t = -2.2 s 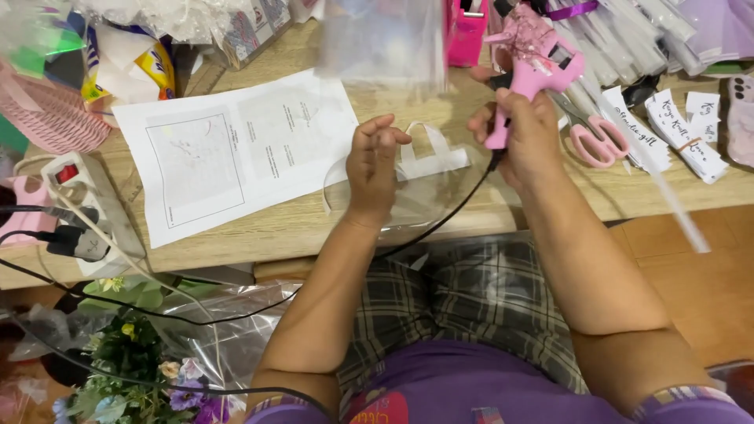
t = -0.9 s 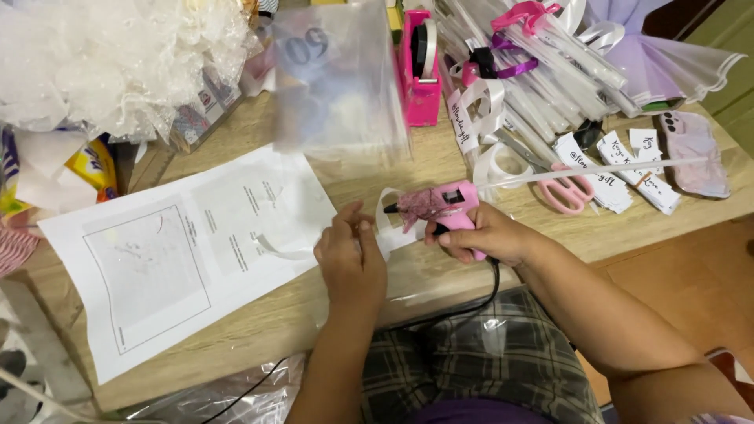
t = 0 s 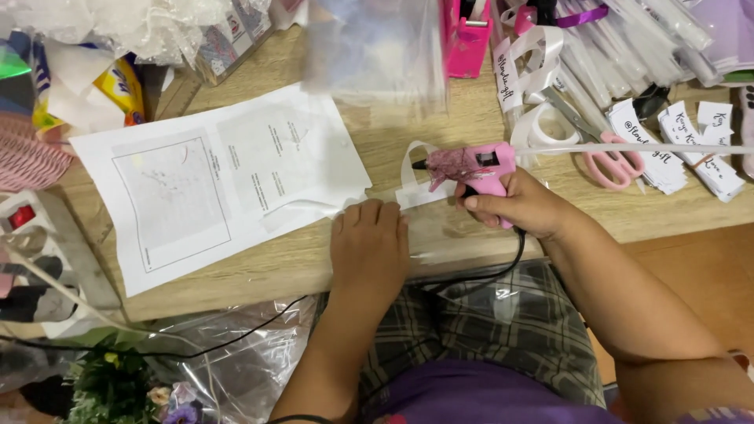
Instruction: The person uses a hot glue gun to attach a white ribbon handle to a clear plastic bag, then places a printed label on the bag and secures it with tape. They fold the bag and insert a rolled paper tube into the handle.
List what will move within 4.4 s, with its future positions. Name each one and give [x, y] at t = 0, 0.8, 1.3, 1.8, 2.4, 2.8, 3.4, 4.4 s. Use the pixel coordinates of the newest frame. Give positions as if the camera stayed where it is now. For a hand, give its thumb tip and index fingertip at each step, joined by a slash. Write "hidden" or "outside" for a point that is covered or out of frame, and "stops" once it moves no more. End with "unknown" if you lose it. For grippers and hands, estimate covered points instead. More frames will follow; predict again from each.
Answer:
pink hot glue gun: [477, 171] [466, 174] [463, 172] [467, 170] [469, 177] [501, 158] [499, 169] [517, 137]
right hand: [461, 204]/[467, 210] [459, 208]/[482, 221] [457, 207]/[486, 220] [459, 208]/[493, 217] [462, 211]/[504, 219] [484, 193]/[541, 213] [481, 201]/[514, 217] [507, 166]/[523, 181]

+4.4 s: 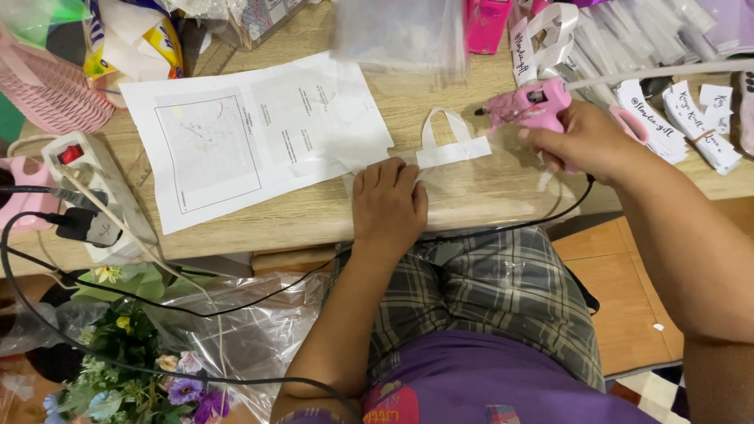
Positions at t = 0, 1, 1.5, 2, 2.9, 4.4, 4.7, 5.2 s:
pink hot glue gun: [533, 106] [326, 43] [382, 77] [365, 78] [194, 130] [213, 132] stops
short white ribbon strip: [352, 160] [352, 160] [352, 160] [352, 160] [352, 160] [434, 178] [452, 162] [468, 125]
left hand: [418, 184]/[414, 172] [395, 174]/[394, 151] [385, 153]/[381, 137] [414, 145]/[408, 142] [229, 167]/[242, 175] [416, 156]/[426, 148] [433, 153]/[439, 147] [439, 158]/[461, 134]
right hand: [521, 134]/[536, 149] [359, 58]/[381, 31] [412, 104]/[432, 79] [429, 111]/[437, 84] [500, 175]/[507, 146] [464, 204]/[459, 175] [463, 195]/[466, 192] [484, 146]/[486, 140]

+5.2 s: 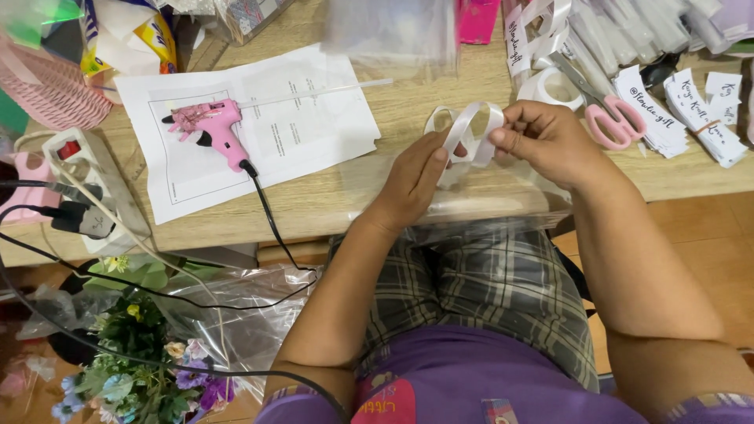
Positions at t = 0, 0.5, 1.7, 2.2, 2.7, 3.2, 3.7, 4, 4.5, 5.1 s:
clear plastic bag with ribbon handle: [462, 188] [462, 188] [462, 188] [462, 188] [460, 184] [460, 188] [460, 188] [457, 180] [459, 184] [451, 170]
short white ribbon strip: [474, 115] [479, 110] [452, 118] [457, 118] [458, 116] [445, 128] [439, 118] [443, 103] [447, 94] [441, 89]
left hand: [441, 150]/[464, 125] [428, 149]/[453, 123] [440, 147]/[436, 117] [442, 147]/[444, 119] [443, 147]/[442, 116] [440, 145]/[439, 117] [423, 135]/[430, 112] [424, 134]/[434, 112] [425, 129]/[437, 111] [413, 124]/[431, 108]
right hand: [488, 137]/[491, 131] [494, 141]/[495, 109] [477, 145]/[476, 108] [484, 144]/[488, 108] [490, 162]/[478, 153] [455, 152]/[448, 120] [445, 145]/[451, 119] [444, 143]/[451, 131] [443, 146]/[440, 139] [458, 146]/[454, 140]

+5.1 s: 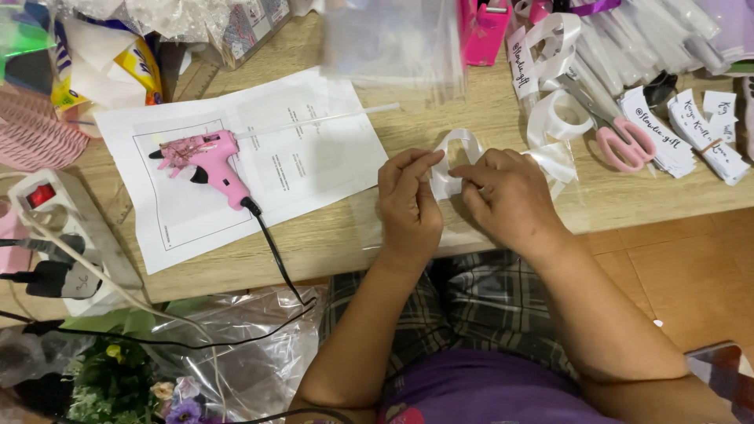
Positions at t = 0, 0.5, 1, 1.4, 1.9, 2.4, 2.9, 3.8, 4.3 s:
clear plastic bag with ribbon handle: [459, 213] [454, 218] [469, 215] [469, 223] [468, 221] [466, 223] [469, 223] [481, 224] [492, 229]
short white ribbon strip: [456, 140] [465, 146] [468, 147] [475, 151] [464, 151] [458, 154] [461, 154] [478, 155] [483, 165]
left hand: [421, 172]/[441, 156] [417, 177]/[441, 159] [421, 178]/[446, 160] [431, 197]/[439, 169] [461, 219]/[433, 195] [465, 219]/[432, 195] [467, 218]/[434, 195] [455, 209]/[429, 179] [421, 223]/[421, 175]
right hand: [466, 188]/[461, 181] [452, 198]/[443, 192] [503, 193]/[492, 181] [498, 196]/[489, 173] [497, 197]/[483, 182] [489, 201]/[476, 189] [491, 202]/[477, 191] [517, 204]/[512, 176] [576, 211]/[581, 183]

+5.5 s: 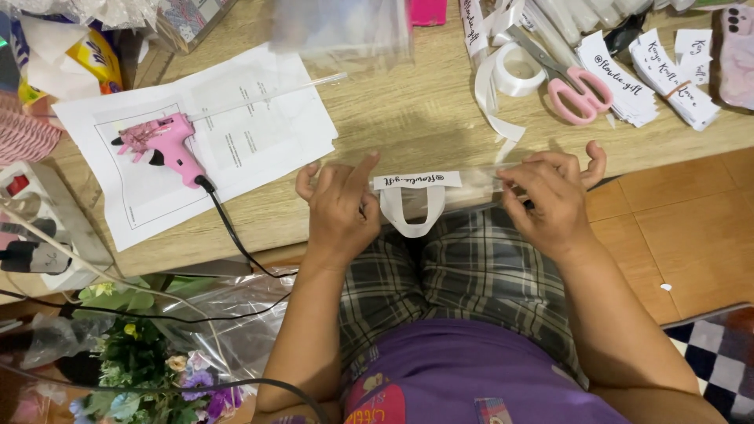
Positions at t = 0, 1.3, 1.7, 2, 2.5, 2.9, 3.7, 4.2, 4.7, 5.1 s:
clear plastic bag with ribbon handle: [424, 184] [442, 192] [432, 198] stops
short white ribbon strip: [412, 226] [423, 104] stops
rubber-banded bundle of paper labels: [673, 81] [723, 74] [473, 139] [387, 174] [394, 187] [390, 187] [388, 178] [392, 177] [386, 166] [386, 145]
single Karya Kraft paper label: hidden hidden hidden hidden hidden hidden [404, 163] [406, 162] [494, 147] [465, 219]
left hand: [363, 191]/[377, 156] [383, 187]/[389, 133] [407, 197]/[401, 156] [388, 169]/[394, 182] [395, 178]/[397, 198] [393, 173]/[393, 196] [379, 163]/[383, 191] [384, 163]/[390, 189] [378, 161]/[377, 186] [376, 139]/[383, 172]
right hand: [500, 183]/[498, 173] [720, 111]/outside [480, 182]/[526, 160] [405, 198]/[435, 148] [392, 129]/[401, 134] [392, 125]/[392, 125] [407, 152]/[410, 138] [414, 147]/[416, 146] [514, 91]/[528, 80] [407, 178]/[415, 168]

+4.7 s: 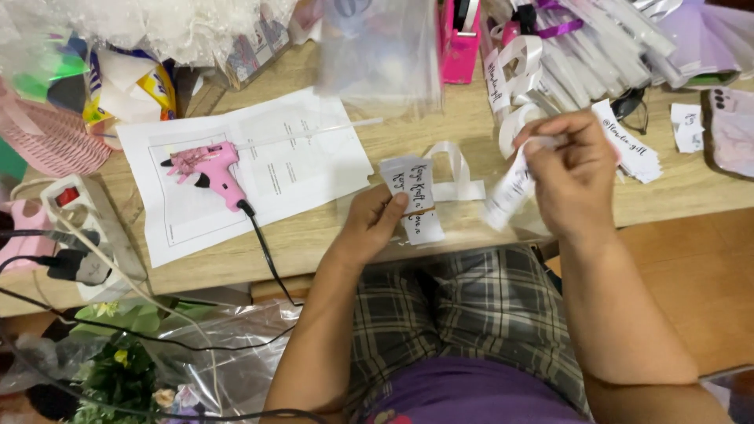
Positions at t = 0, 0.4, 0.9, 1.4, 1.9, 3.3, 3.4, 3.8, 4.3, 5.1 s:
rubber-banded bundle of paper labels: [413, 200] [414, 181] [639, 91] [666, 130] stops
single Karya Kraft paper label: [510, 191] [479, 256] [639, 206] [548, 216] [457, 226] [444, 191] [443, 191] [445, 191] [446, 191] [448, 186]
left hand: [403, 196]/[398, 220] [403, 176]/[406, 207] [423, 182]/[426, 155] [426, 189]/[431, 170] [432, 218]/[426, 195] [408, 204]/[404, 203] [407, 204]/[403, 202] [411, 203]/[415, 193] [418, 199]/[425, 198] [438, 199]/[431, 188]
right hand: [529, 144]/[543, 136] [427, 214]/[433, 205] [618, 144]/[623, 144] unknown

